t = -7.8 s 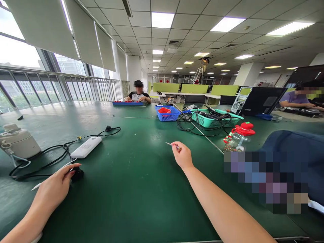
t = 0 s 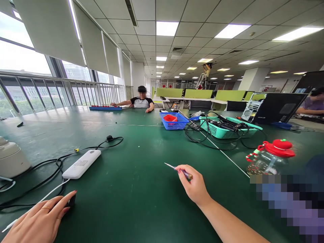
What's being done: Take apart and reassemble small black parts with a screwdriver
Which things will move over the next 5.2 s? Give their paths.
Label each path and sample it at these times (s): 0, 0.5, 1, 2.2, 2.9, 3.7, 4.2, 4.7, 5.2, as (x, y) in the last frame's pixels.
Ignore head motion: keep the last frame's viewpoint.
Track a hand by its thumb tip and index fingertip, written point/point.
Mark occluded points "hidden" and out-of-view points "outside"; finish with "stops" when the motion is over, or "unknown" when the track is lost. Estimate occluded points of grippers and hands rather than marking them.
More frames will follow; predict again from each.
small screwdriver: (179, 170) (179, 170) (177, 172) (169, 186) (168, 192) (167, 196) (168, 198) (167, 193) (167, 192)
black plastic housing: hidden hidden (88, 198) (157, 174) (158, 174) (158, 174) (158, 174) (157, 171) (156, 171)
right hand: (180, 171)/(176, 172) (180, 170)/(176, 171) (178, 174)/(172, 173) (169, 188)/(165, 190) (168, 196)/(165, 198) (167, 200)/(167, 203) (164, 202)/(168, 203) (165, 196)/(166, 198) (167, 195)/(167, 198)

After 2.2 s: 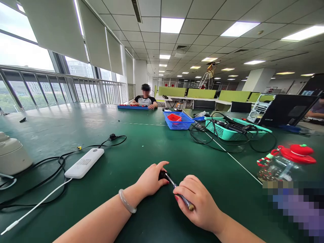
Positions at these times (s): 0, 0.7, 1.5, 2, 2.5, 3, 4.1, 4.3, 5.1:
small screwdriver: (178, 190) (178, 198) (175, 201) (177, 203) (175, 198) (175, 196) (175, 194) (175, 194) (178, 193)
left hand: (166, 182)/(169, 164) (166, 181)/(169, 173) (166, 181)/(170, 172) (166, 182)/(169, 172) (165, 179)/(166, 166) (165, 177)/(166, 167) (164, 177)/(165, 167) (163, 177)/(166, 168) (165, 180)/(167, 170)
right hand: (179, 194)/(175, 196) (177, 201)/(175, 204) (176, 205)/(176, 209) (172, 208)/(177, 209) (174, 201)/(175, 203) (175, 200)/(176, 203) (175, 198)/(175, 201) (174, 198)/(175, 203) (174, 195)/(174, 199)

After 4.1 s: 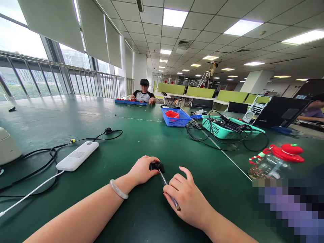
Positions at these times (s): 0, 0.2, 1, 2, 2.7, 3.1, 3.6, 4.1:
small screwdriver: (168, 188) (168, 188) (172, 187) (179, 173) (183, 174) (177, 180) (179, 180) (177, 178)
black plastic housing: (157, 167) (157, 167) (159, 169) (159, 170) (160, 171) (161, 172) (161, 173) (159, 170)
left hand: (158, 172)/(160, 162) (158, 172)/(161, 163) (159, 174)/(162, 165) (160, 176)/(163, 164) (162, 179)/(163, 167) (163, 180)/(163, 167) (163, 179)/(164, 167) (163, 175)/(165, 165)
right hand: (168, 192)/(168, 195) (167, 192)/(168, 196) (168, 189)/(167, 193) (177, 172)/(172, 170) (180, 171)/(175, 174) (177, 181)/(171, 182) (179, 183)/(172, 180) (177, 178)/(171, 178)

